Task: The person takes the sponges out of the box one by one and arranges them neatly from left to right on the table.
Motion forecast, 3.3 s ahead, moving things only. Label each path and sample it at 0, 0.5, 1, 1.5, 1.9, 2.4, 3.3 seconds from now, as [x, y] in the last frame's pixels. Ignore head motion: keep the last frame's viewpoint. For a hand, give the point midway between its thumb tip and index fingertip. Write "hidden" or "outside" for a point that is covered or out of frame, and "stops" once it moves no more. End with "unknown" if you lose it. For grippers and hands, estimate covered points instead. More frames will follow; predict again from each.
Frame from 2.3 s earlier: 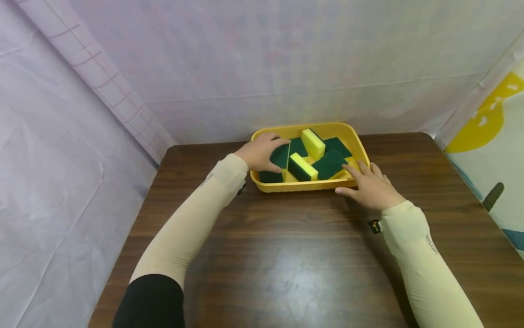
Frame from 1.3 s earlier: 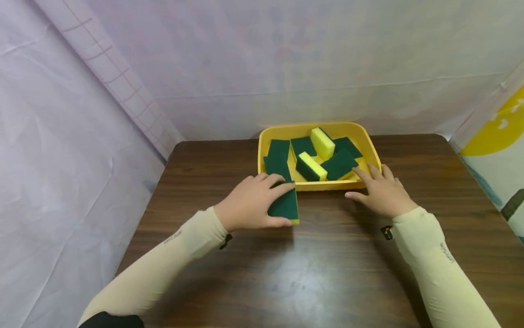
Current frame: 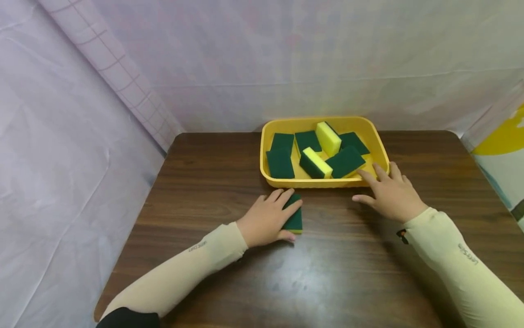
green and yellow sponge: [291, 213] [288, 210] [288, 206] stops
left hand: [298, 220] [298, 240] [298, 233] [298, 231] [299, 229] [294, 194] [292, 162]

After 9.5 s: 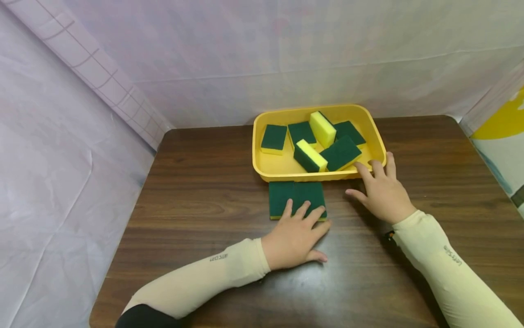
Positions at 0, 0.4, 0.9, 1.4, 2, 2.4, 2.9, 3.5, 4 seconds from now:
green and yellow sponge: [309, 157] [309, 157] [309, 157] [309, 157] [309, 157] [312, 156] [312, 156] [313, 151] [321, 148]
left hand: [327, 240] [327, 238] [326, 237] [324, 229] [309, 162] [314, 152] [314, 153] [314, 151] [324, 145]

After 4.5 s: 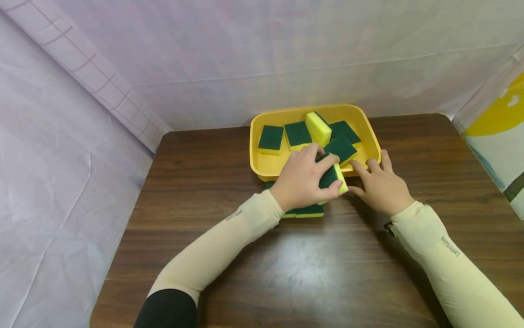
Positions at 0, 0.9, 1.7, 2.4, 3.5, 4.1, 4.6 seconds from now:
green and yellow sponge: [331, 178] [348, 244] [350, 242] [340, 200] [336, 197] stops
left hand: [337, 173] [360, 250] [358, 288] [350, 232] [336, 196] [261, 148] [259, 148]

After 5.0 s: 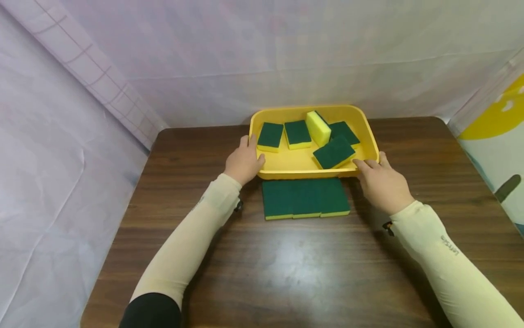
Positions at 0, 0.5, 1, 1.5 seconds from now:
left hand: [257, 145] [257, 145] [257, 145] [293, 147]
right hand: [354, 168] [365, 161] [355, 169] [355, 170]

